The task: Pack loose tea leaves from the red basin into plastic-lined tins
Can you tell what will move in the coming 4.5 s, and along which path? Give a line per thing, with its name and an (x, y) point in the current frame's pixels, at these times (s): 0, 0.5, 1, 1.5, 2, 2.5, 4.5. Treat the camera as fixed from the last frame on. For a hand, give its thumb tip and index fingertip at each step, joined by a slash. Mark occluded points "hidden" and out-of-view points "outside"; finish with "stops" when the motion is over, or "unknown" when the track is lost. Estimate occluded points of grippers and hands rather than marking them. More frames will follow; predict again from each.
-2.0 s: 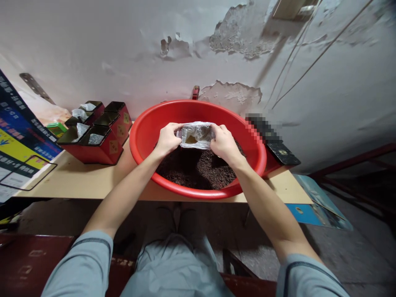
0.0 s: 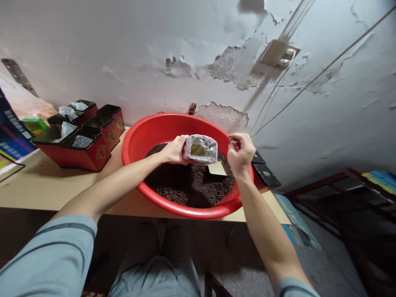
red tea tin: (196, 151) (189, 154) (184, 144) (161, 137) (173, 141) (175, 140) (181, 147)
clear plastic liner bag: (202, 149) (203, 152) (199, 140) (177, 138) (180, 141) (181, 138) (184, 143)
left hand: (188, 162)/(192, 139) (188, 159)/(196, 142) (183, 153)/(188, 132) (163, 146)/(168, 127) (166, 154)/(169, 133) (169, 153)/(169, 131) (171, 159)/(173, 134)

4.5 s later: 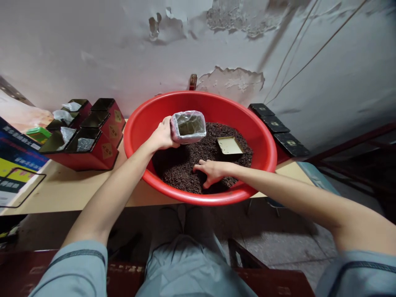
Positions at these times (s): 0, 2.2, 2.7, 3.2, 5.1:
left hand: (177, 146)/(175, 119) (179, 143)/(172, 117) (179, 144)/(172, 118) (179, 144)/(172, 118) (186, 146)/(177, 122)

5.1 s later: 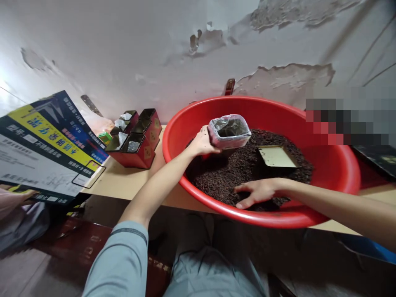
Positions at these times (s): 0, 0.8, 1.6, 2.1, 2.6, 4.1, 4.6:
right hand: (236, 208)/(232, 189) (231, 130)/(226, 120) unknown

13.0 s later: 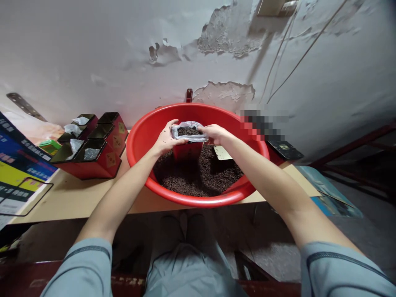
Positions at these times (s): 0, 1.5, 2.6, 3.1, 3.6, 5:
left hand: (187, 142)/(179, 121) (168, 135)/(166, 121) (192, 147)/(189, 126) (193, 139)/(192, 136) (192, 136)/(194, 134) (191, 145)/(193, 131)

